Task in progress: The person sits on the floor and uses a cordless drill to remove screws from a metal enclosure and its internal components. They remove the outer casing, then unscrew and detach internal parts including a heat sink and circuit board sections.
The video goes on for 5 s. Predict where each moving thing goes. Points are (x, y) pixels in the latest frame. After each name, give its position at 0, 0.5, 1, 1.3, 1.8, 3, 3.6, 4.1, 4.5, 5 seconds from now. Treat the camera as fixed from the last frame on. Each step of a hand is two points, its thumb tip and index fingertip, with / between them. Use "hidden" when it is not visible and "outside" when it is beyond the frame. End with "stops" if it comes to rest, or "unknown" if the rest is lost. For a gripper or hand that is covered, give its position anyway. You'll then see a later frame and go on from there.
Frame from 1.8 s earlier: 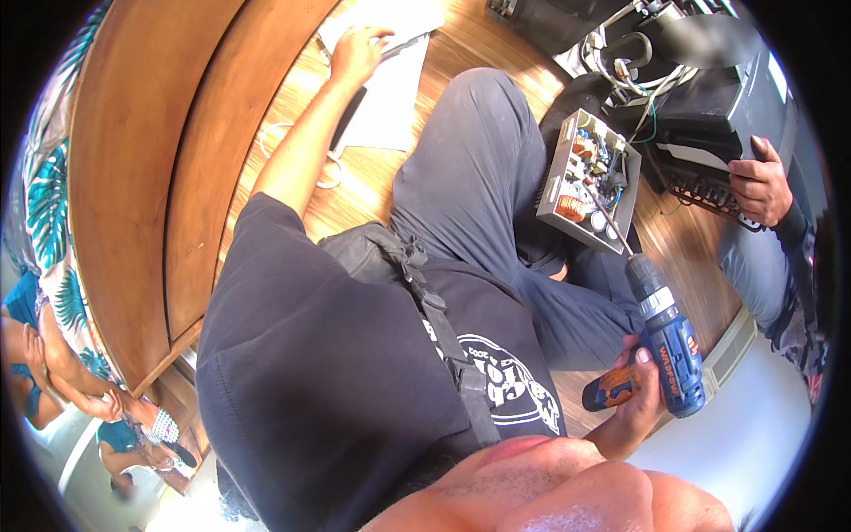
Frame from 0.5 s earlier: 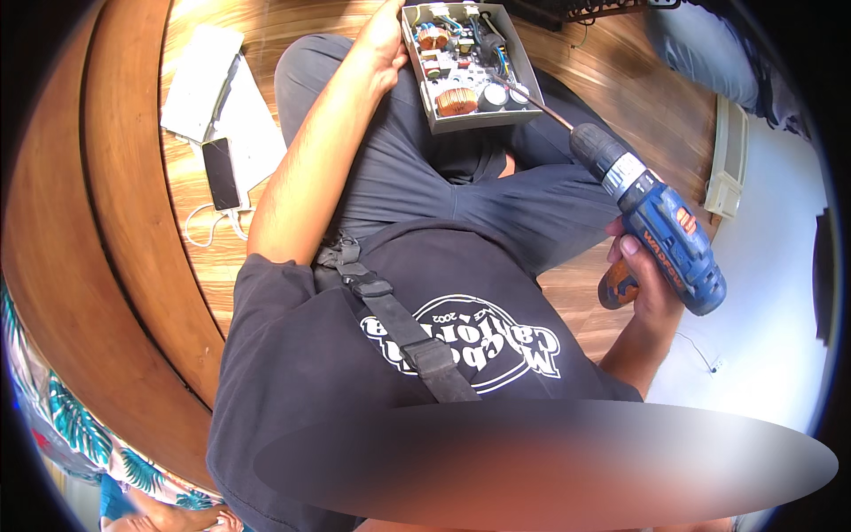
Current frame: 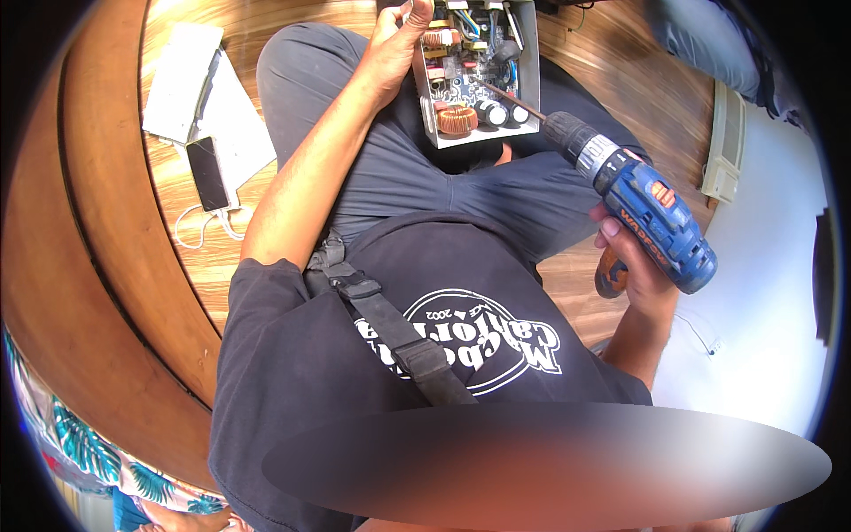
blue cordless drill: (638, 199) (648, 201) (646, 199) (609, 219) (609, 204) (602, 200) (619, 190) (624, 182) stops
open metal enclosure with circuit board: (476, 69) (504, 75) (505, 78) (495, 77) (493, 77) (492, 79) (490, 75) stops
left hand: outside/(436, 12) outside outside outside outside/(461, 2) outside/(459, 1) outside/(456, 7) stops
right hand: (608, 219)/(622, 174) (610, 228)/(630, 165) (611, 227)/(628, 166) (594, 229)/(608, 160) (585, 219)/(598, 146) (592, 222)/(593, 136) (588, 213)/(598, 134) (590, 203)/(600, 131) stops

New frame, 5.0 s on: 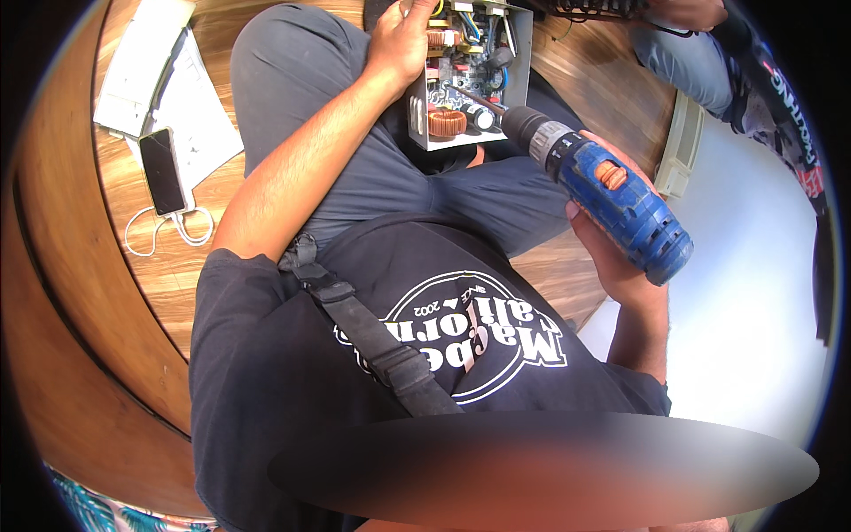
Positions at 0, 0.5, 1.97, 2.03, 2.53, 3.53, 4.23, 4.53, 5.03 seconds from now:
blue cordless drill: (604, 188) (612, 156) (602, 169) (602, 170) (604, 180) (658, 235) (632, 225) (629, 229) (633, 235)
open metal enclosure with circuit board: (469, 73) (465, 65) (449, 97) (451, 99) (453, 106) (452, 97) stops
left hand: outside/(441, 8) outside/(423, 2) (403, 49)/(366, 35) (417, 52)/(369, 31) (422, 44)/(407, 6) (448, 118)/(459, 96) (144, 63)/(138, 59) (141, 69)/(137, 61) (197, 40)/(188, 27)
right hand: (569, 205)/(586, 143) (581, 185)/(590, 134) (577, 197)/(580, 147) (576, 197)/(580, 147) (575, 206)/(579, 151) (623, 262)/(643, 190) (613, 253)/(624, 197) (612, 258)/(614, 219) (608, 257)/(622, 203)

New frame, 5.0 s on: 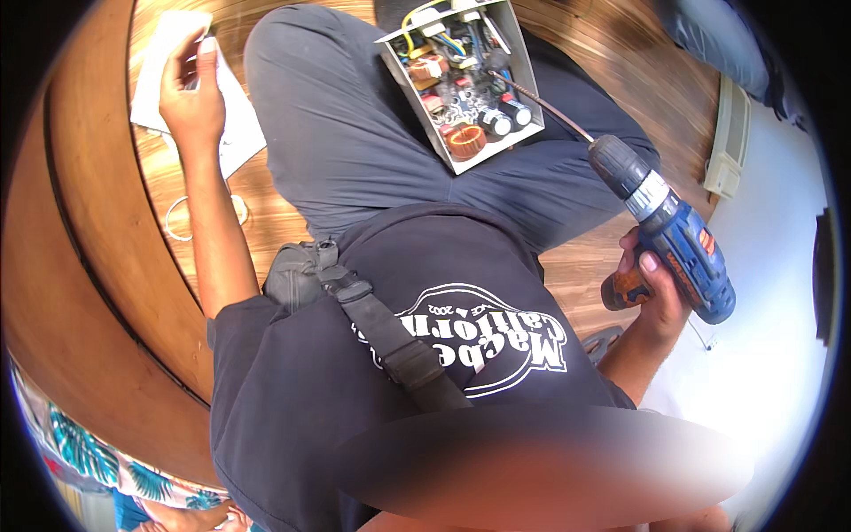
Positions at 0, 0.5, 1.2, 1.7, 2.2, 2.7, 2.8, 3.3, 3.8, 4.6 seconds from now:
blue cordless drill: (672, 235) (624, 214) (620, 210) (590, 235) (576, 249) (614, 224) (602, 230) (602, 241) (598, 245) (603, 237)
left hand: (213, 45)/(205, 34) (408, 21)/(394, 41) (408, 15)/(391, 45) (409, 12)/(393, 44) (411, 17)/(393, 48) (415, 16)/(396, 52) (417, 17)/(397, 52) (420, 21)/(402, 42) (417, 24)/(397, 51) (417, 19)/(398, 49)
right hand: (642, 259)/(660, 198) (595, 228)/(610, 180) (586, 231)/(606, 172) (586, 236)/(593, 175) (574, 243)/(578, 188) (571, 245)/(601, 187) (570, 243)/(598, 172) (566, 258)/(594, 180) (565, 265)/(594, 187) (569, 257)/(594, 179)

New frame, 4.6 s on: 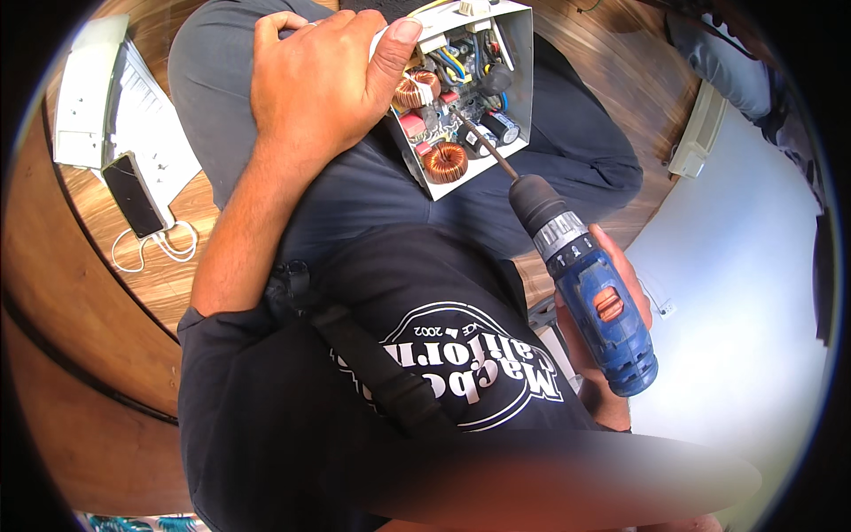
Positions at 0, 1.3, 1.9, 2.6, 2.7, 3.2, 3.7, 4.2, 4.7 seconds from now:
blue cordless drill: (590, 286) (594, 280) (596, 275) (600, 272) (599, 273) (599, 269) stops
left hand: (408, 20)/(371, 53) (410, 14)/(366, 57) (407, 16)/(363, 52) (411, 15)/outside (407, 13)/outside stops
right hand: (553, 296)/(591, 228) (554, 292)/(592, 232) (562, 286)/(597, 229) stops

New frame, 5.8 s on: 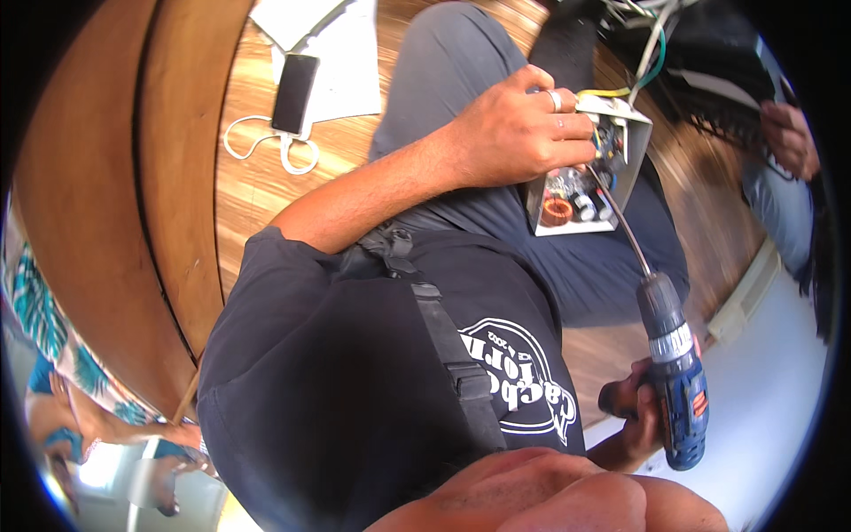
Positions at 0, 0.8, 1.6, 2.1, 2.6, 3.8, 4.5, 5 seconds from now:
blue cordless drill: (675, 379) (656, 361) (636, 373) (643, 360) (644, 357) (656, 354) (661, 346) (653, 336)
left hand: (566, 148)/(580, 147) outside (580, 107)/(567, 76) (596, 116)/(570, 104) (598, 112)/(566, 106) (588, 122)/(569, 109) (589, 127)/(564, 108) (584, 125)/(560, 110)
right hand: (644, 387)/(689, 336) (627, 370)/(667, 329) (606, 371)/(650, 340) (610, 358)/(654, 323) (610, 354)/(656, 321) (627, 353)/(671, 309) (633, 353)/(666, 310) (628, 345)/(657, 308)

